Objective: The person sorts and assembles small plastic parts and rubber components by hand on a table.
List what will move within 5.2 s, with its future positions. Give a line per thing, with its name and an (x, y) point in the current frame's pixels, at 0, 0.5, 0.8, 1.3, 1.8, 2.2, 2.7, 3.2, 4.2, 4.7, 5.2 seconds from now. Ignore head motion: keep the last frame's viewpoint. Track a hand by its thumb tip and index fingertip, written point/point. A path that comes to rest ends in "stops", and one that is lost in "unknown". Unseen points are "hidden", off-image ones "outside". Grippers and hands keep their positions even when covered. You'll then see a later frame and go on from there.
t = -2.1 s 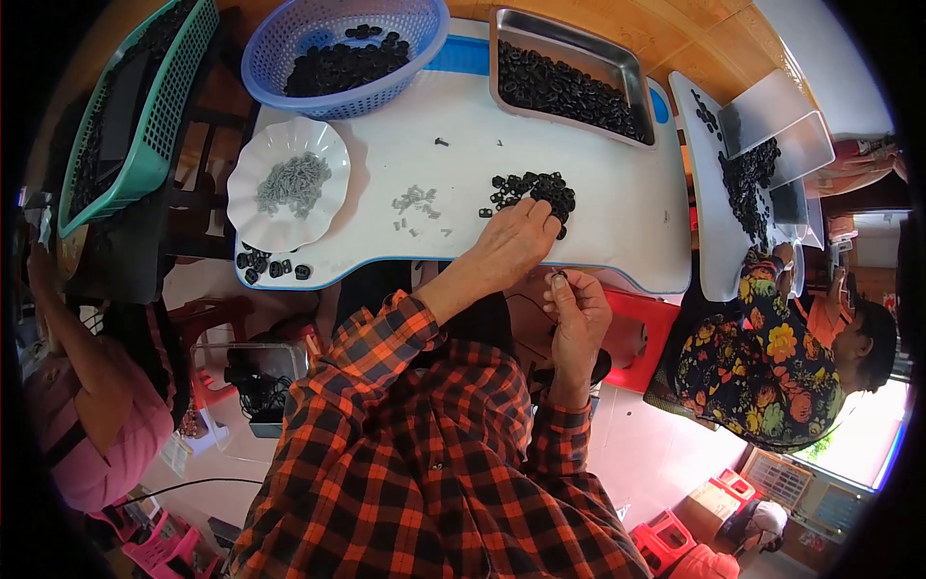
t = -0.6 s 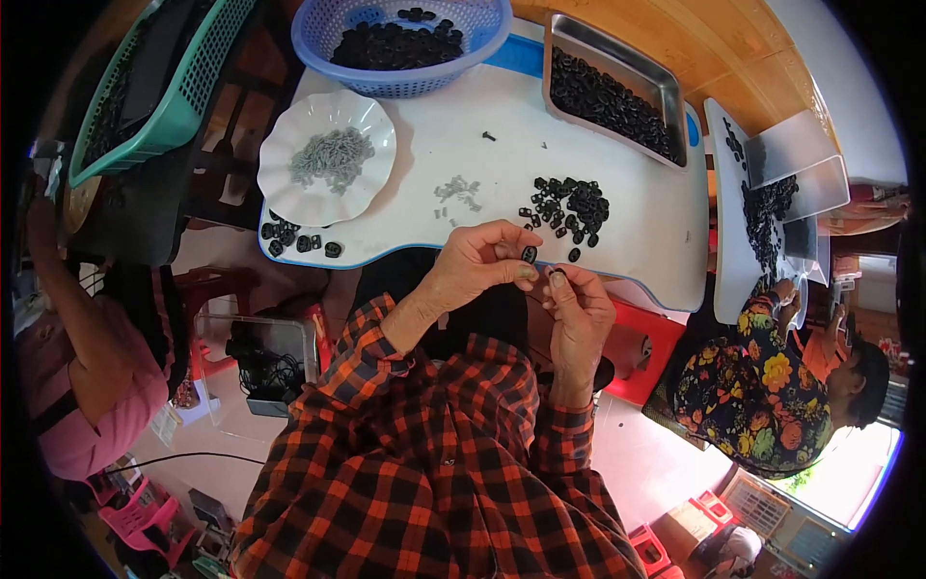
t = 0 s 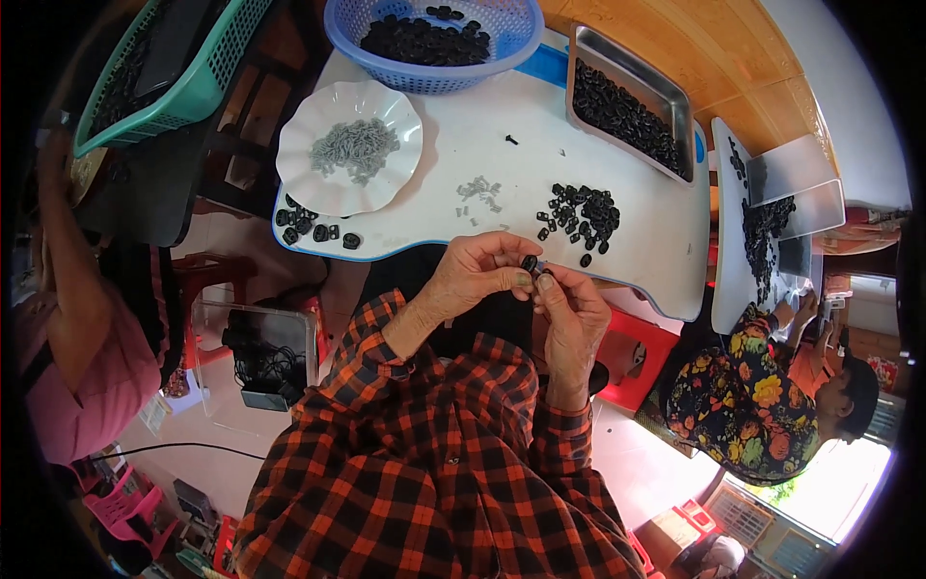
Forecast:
black oval plastic housing: (528, 263) (524, 268) (524, 271) (522, 270) (518, 273) (513, 276) (510, 276) (511, 277) (511, 287) (512, 285) (487, 191)
left hand: (525, 275)/(538, 251) (519, 281)/(530, 256) (520, 285)/(531, 260) (518, 285)/(529, 261) (519, 289)/(529, 263) (511, 289)/(522, 268) (508, 290)/(517, 268) (511, 291)/(519, 269) (508, 296)/(517, 278) (511, 300)/(523, 280) (488, 207)/(495, 178)
right hand: (548, 279)/(547, 268) (539, 281)/(540, 269) (537, 279)/(537, 269) (535, 280)/(534, 270) (533, 281)/(529, 275) (526, 280)/(523, 281) (520, 282)/(521, 280) (521, 283)/(522, 283) (520, 289)/(524, 290) (519, 289)/(524, 294) (526, 282)/(518, 291)

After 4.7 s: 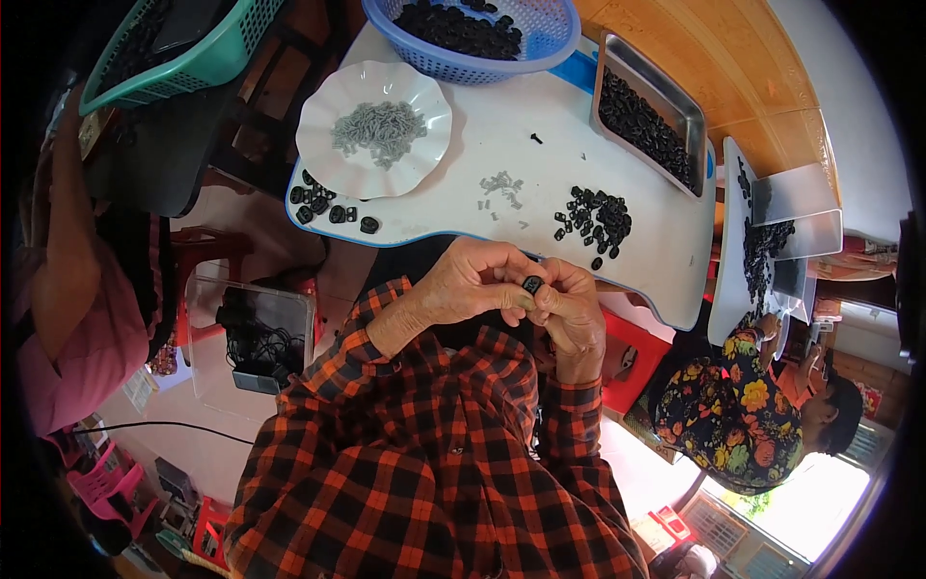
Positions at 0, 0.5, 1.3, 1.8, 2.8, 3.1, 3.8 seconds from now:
black oval plastic housing: (532, 284) (516, 188) hidden hidden hidden hidden hidden
left hand: (531, 298)/(543, 279) (516, 204)/(524, 176) (484, 222)/(490, 214) (495, 221)/(501, 212) (528, 285)/(528, 285) (538, 295)/(539, 292) (536, 276)/(537, 272)
right hand: (539, 288)/(542, 293) (543, 281)/(534, 289) (525, 289)/(518, 293) (519, 294)/(513, 296) (541, 285)/(544, 274) (548, 287)/(546, 280) (588, 251)/(596, 250)

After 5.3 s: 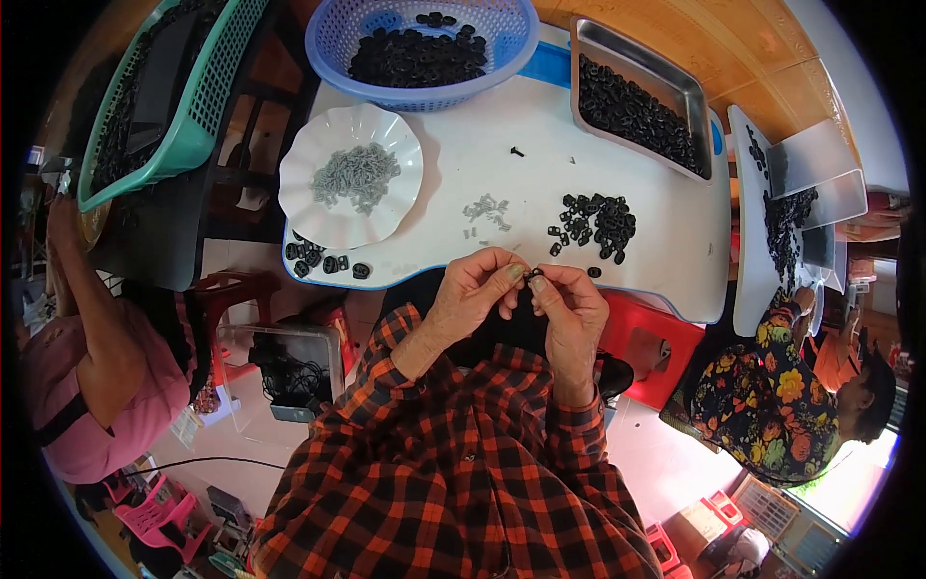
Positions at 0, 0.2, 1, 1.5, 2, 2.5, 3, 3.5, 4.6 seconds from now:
black oval plastic housing: (595, 272) (595, 272) (595, 272) (595, 272) (595, 272) (595, 272) (595, 272) hidden (556, 285)
small black plastic insert: (534, 275) (534, 275) (530, 278) (537, 277) (544, 281) (554, 284) (596, 297) (605, 298) (571, 291)
left hand: (514, 267)/(526, 271) (515, 268)/(527, 273) (519, 275)/(517, 282) (523, 268)/(527, 277) (530, 278)/(532, 284) (543, 280)/(542, 284) (576, 279)/(584, 268) (582, 275)/(590, 264) (552, 297)/(561, 272)
right hand: (539, 282)/(541, 270) (539, 283)/(541, 271) (532, 288)/(539, 282) (543, 285)/(544, 274) (543, 287)/(544, 281) (557, 290)/(556, 284) (600, 306)/(600, 295) (616, 308)/(615, 296) (581, 302)/(582, 290)

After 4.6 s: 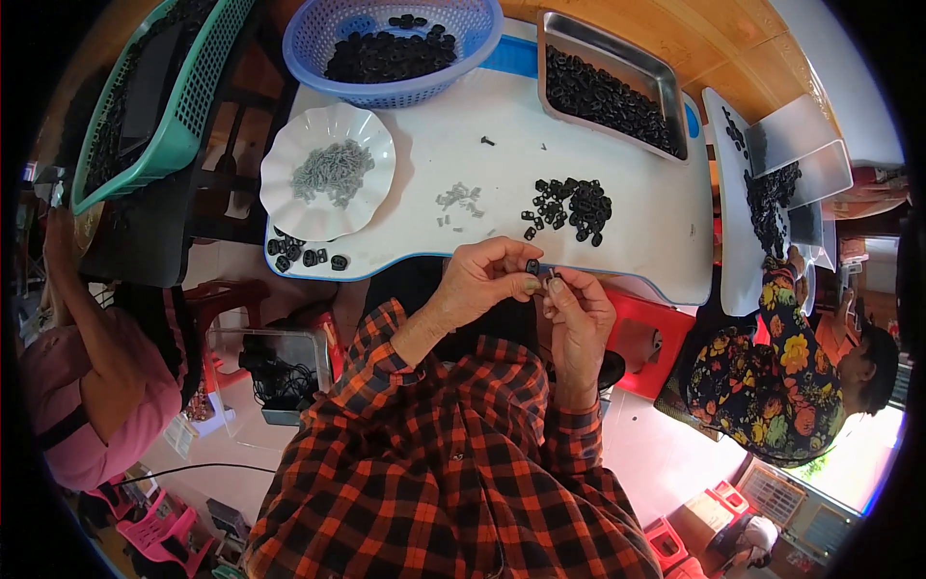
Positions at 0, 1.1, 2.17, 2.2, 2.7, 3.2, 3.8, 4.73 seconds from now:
right hand: (559, 283)/(560, 271) (551, 280)/(554, 268) (542, 278)/(545, 267) (542, 278)/(545, 267) (545, 277)/(547, 266) (547, 279)/(547, 266) (538, 287)/(542, 272) (536, 287)/(538, 276)

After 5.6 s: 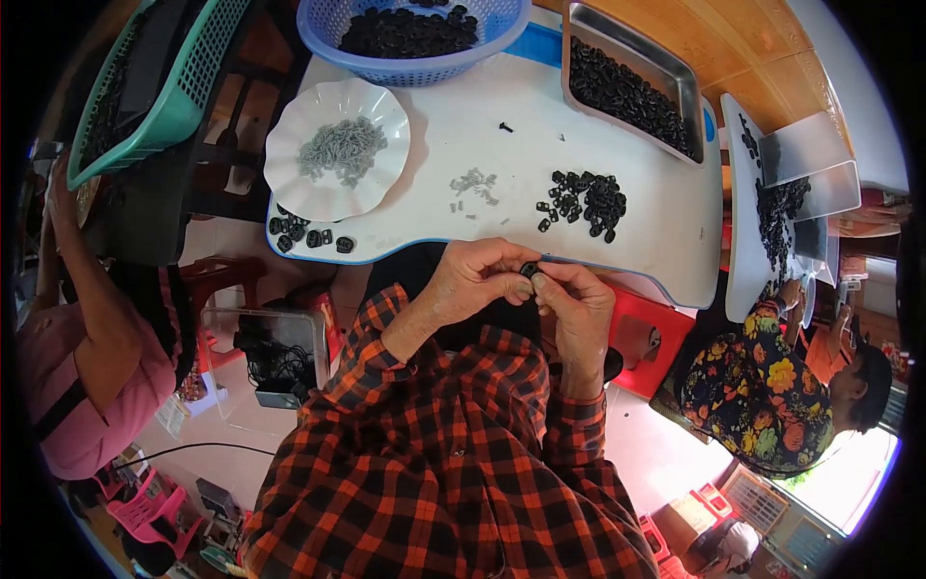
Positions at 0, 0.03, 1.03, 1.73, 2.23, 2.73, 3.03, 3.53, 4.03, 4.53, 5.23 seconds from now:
black oval plastic housing: (528, 269) (528, 269) (525, 272) (521, 275) (523, 273) (486, 161) hidden hidden hidden hidden hidden
small metal spring: hidden hidden hidden hidden hidden hidden hidden hidden hidden (535, 283) (524, 264)
left hand: (525, 283)/(537, 258) (526, 281)/(536, 256) (521, 286)/(531, 264) (517, 284)/(526, 267) (520, 288)/(529, 272) (489, 178)/(487, 151) (454, 37)/(434, 18) (502, 228)/(503, 221) (494, 232)/(496, 229) (525, 288)/(527, 290) (521, 264)/(525, 268)
right hand: (543, 278)/(542, 268) (543, 278)/(542, 268) (536, 276)/(535, 274) (534, 278)/(531, 281) (531, 275)/(534, 283) (530, 314)/(525, 311) (487, 559)/(470, 572) outside (537, 399)/(536, 390) (543, 288)/(546, 274) (545, 262)/(546, 253)

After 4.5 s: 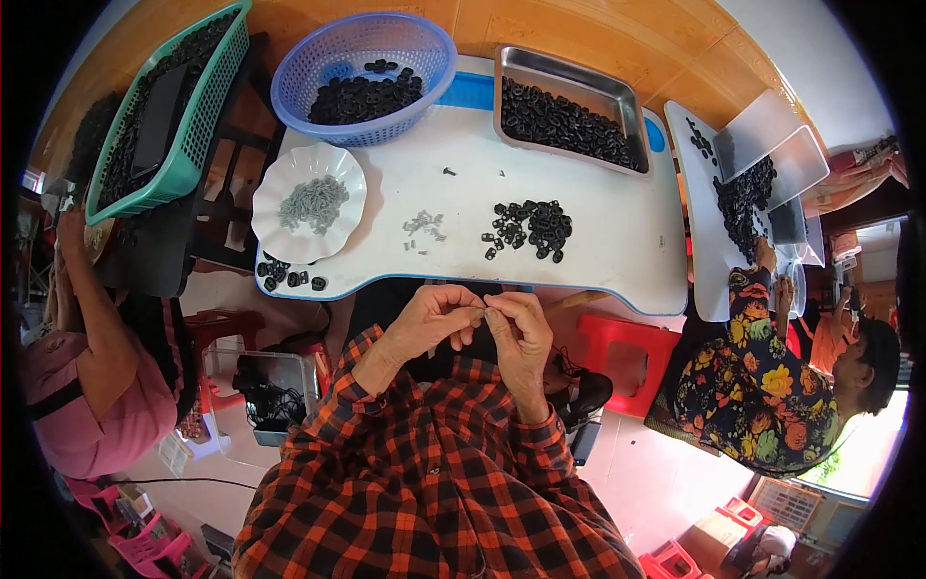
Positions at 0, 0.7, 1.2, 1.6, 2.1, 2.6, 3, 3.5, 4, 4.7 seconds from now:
small metal spring: (485, 308) (474, 292) (466, 281) (463, 279) (465, 280) (464, 283) (464, 282) (463, 284) hidden hidden
small black plastic insert: hidden hidden hidden (501, 265) (474, 282) stops
left hand: (477, 314)/(481, 316) (470, 292)/(476, 296) (453, 282)/(463, 284) (447, 277)/(462, 281) (449, 281)/(465, 282) (451, 281)/(465, 285) (453, 280)/(468, 286) (453, 283)/(464, 292) (456, 283)/(466, 286) (461, 284)/(466, 289)
right hand: (492, 312)/(492, 298) (495, 289)/(495, 280) (503, 259)/(497, 252) (503, 272)/(505, 267) (482, 287)/(481, 276) (477, 294)/(477, 279) (478, 292)/(479, 280) stops

